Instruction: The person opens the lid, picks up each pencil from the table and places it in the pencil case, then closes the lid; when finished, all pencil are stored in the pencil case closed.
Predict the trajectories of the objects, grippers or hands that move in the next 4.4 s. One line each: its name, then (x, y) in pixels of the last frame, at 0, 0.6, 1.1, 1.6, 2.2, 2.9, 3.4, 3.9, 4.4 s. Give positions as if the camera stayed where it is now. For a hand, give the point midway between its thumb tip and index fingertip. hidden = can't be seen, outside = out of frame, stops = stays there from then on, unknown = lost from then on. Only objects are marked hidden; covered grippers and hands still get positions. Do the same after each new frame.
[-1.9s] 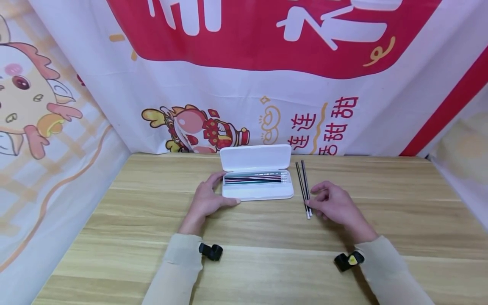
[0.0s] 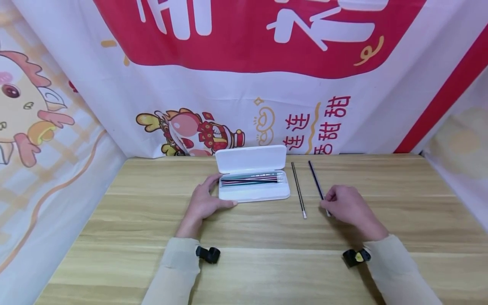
blue striped pencil: (319, 188) (321, 183) (329, 175) (331, 166) (320, 165) (293, 170) (279, 168) (277, 173) (258, 178)
right hand: (319, 204) (323, 197) (332, 186) (335, 180) (327, 180) (305, 184) (294, 183) (297, 186) (280, 179)

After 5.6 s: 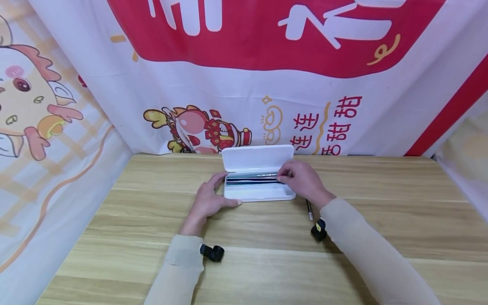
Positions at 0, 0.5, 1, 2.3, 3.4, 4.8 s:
black striped pencil: (308, 204) (308, 204) (308, 204) (308, 204) (308, 194) (321, 192)
right hand: (274, 178) (274, 179) (277, 177) (316, 180) (300, 200) (317, 202)

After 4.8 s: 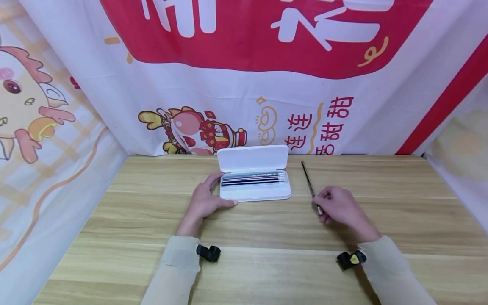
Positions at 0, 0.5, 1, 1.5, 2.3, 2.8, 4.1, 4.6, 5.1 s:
black striped pencil: (312, 188) (314, 184) (323, 177) (322, 169) (266, 166) (254, 175) stops
right hand: (311, 201) (315, 197) (328, 188) (329, 184) (292, 174) (277, 176) (269, 176) (269, 175) (273, 170)

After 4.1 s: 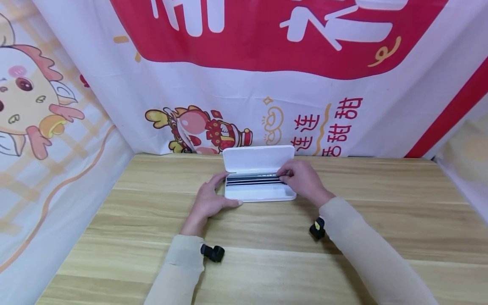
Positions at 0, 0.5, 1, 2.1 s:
right hand: (275, 177) (274, 176) (279, 171) (283, 163)

